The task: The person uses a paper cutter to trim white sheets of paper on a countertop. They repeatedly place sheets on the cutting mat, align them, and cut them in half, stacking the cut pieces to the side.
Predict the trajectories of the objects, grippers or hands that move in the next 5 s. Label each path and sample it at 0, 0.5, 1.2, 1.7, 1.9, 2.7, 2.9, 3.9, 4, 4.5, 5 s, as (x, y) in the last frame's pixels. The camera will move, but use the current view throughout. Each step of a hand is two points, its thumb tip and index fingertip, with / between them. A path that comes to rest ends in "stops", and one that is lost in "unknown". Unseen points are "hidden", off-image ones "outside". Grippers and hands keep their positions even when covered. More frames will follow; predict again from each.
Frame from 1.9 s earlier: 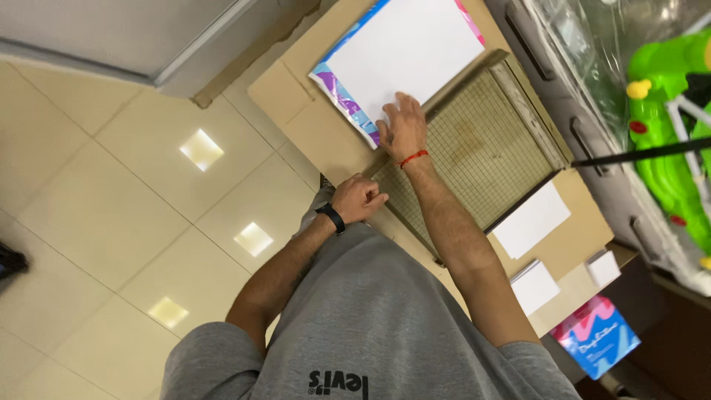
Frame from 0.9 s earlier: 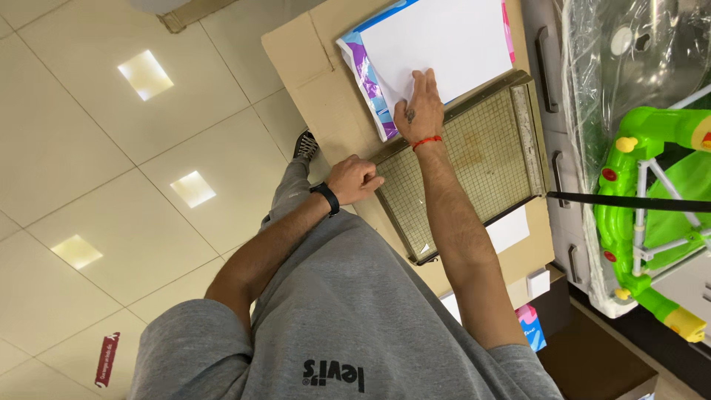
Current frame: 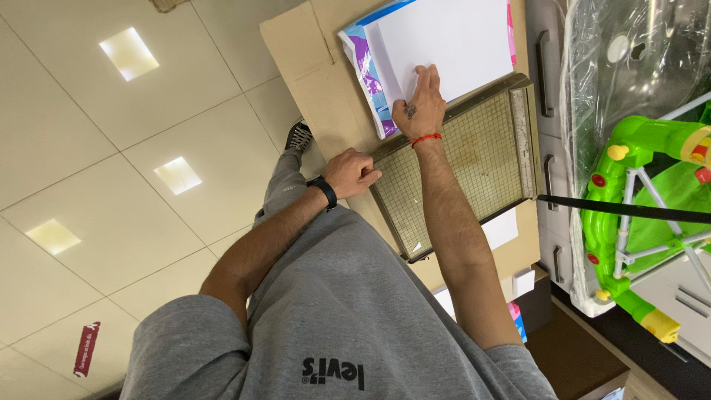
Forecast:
white paper sheet: (442, 47) (440, 47) (461, 42) (469, 172) (460, 196) (443, 214) (454, 202) (459, 216) (469, 222) (485, 224) (486, 223)
left hand: (380, 172)/(364, 177) (378, 169)/(361, 176) (375, 168)/(359, 177) (414, 138)/(418, 83) (435, 153)/(438, 135) (446, 173)/(454, 172) (443, 166)/(445, 159) (454, 186)/(462, 164) (467, 187)/(482, 168) (487, 193)/(498, 176) (492, 197)/(501, 179)
right hand: (402, 102)/(415, 69) (380, 99)/(414, 67) (432, 92)/(432, 85) (481, 222)/(491, 217) (461, 235)/(471, 232) (455, 246)/(463, 244) (452, 247)/(453, 244) (443, 256)/(441, 254) (451, 260)/(449, 260) (468, 262)/(466, 266) (460, 241)/(452, 246)

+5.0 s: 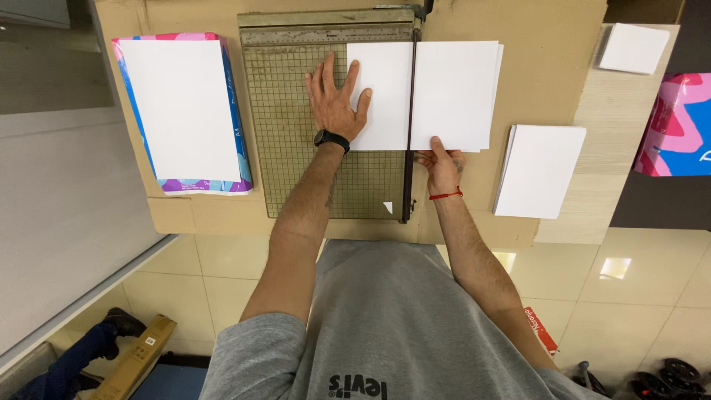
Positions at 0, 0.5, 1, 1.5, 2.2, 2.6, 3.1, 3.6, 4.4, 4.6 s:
white paper sheet: (420, 96) (418, 95) (417, 95) (415, 94) (412, 92) (411, 93) (408, 87) (406, 95) (419, 90) (418, 91)
black paper cutter blade arm: (429, 6) (429, 6) (429, 6) (429, 6) (429, 6) (429, 6) outside (414, 56) (411, 133) (409, 133)
left hand: (368, 88)/(358, 60) (366, 89)/(356, 62) (368, 88)/(356, 60) (367, 87)/(355, 59) (384, 102)/(380, 65) (399, 99)/(394, 60) (400, 91)/(391, 48) (394, 101)/(388, 60) (401, 109)/(397, 67) (399, 110)/(395, 69)
right hand: (433, 135)/(438, 146) (431, 135)/(442, 149) (431, 134)/(442, 149) (430, 133)/(439, 146) (419, 156)/(418, 161) (442, 36)/(445, 10) unknown

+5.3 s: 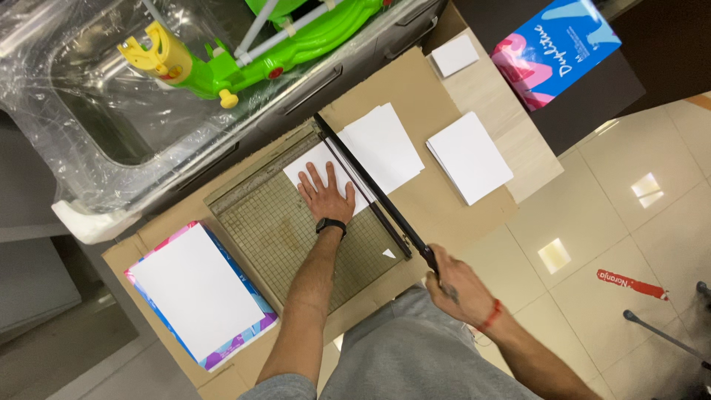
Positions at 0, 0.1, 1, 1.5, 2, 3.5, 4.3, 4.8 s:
stack of cut white half-sheets: (386, 147) (386, 147) (386, 147) (386, 147) (386, 147) (443, 204) (417, 265) (290, 291)
black paper cutter blade arm: (378, 193) (383, 193) (242, 7) (296, 90) stops
left hand: (350, 182)/(328, 161) (348, 181)/(326, 160) (351, 175)/(326, 155) (352, 178)/(328, 157) (363, 176)/(338, 160) (418, 213)/(398, 177) (388, 262)/(356, 224) (280, 270)/(273, 267)
right hand: (427, 275)/(429, 266) (424, 253)/(422, 234) outside (300, 71)/(286, 33) (378, 194)/(378, 197) (451, 250)/(450, 253) (438, 261)/(439, 261) (326, 249)/(315, 240)

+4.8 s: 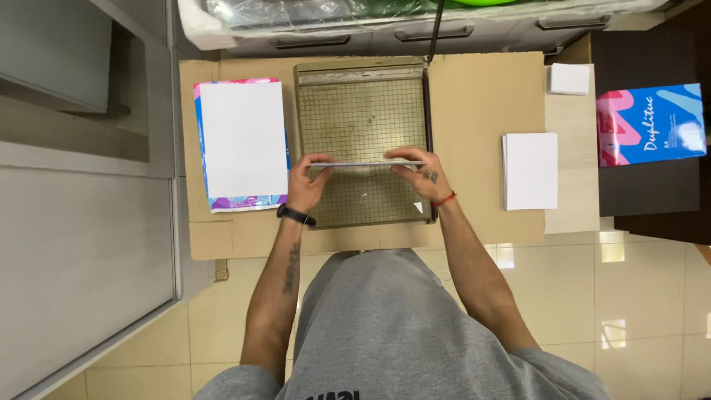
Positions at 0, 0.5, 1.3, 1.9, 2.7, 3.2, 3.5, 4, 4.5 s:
stack of cut white half-sheets: (364, 164) (361, 157) (361, 154) (358, 154) (354, 158) (484, 179) (535, 185) (535, 183) (541, 180)
left hand: (333, 166)/(331, 159) (324, 158)/(326, 152) (330, 148)/(332, 151) (329, 159)/(329, 152) (333, 164)/(333, 154) (438, 161)/(436, 152) (499, 158)/(502, 153) (506, 157)/(514, 149) (509, 207)/(511, 198)
right hand: (388, 166)/(386, 152) (396, 161)/(394, 149) (398, 142)/(392, 143) (391, 155)/(387, 147) (383, 168)/(381, 164) (483, 205)/(483, 207) (512, 212)/(510, 218) (520, 214)/(517, 225) (527, 215)/(525, 231)

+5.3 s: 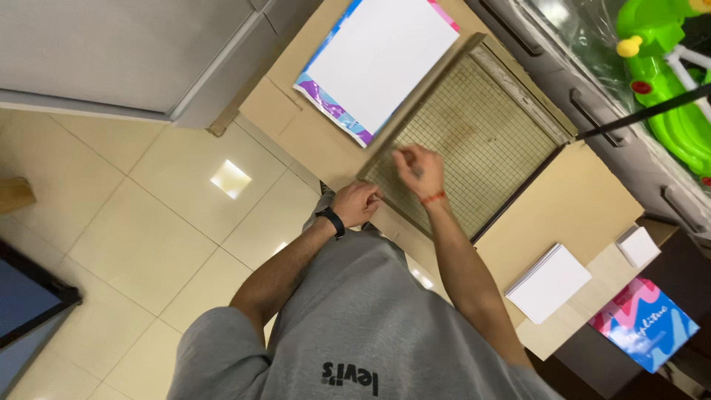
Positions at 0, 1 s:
left hand: (378, 200)/(380, 195) (351, 147)/(344, 145)
right hand: (396, 151)/(402, 157) (366, 108)/(369, 89)

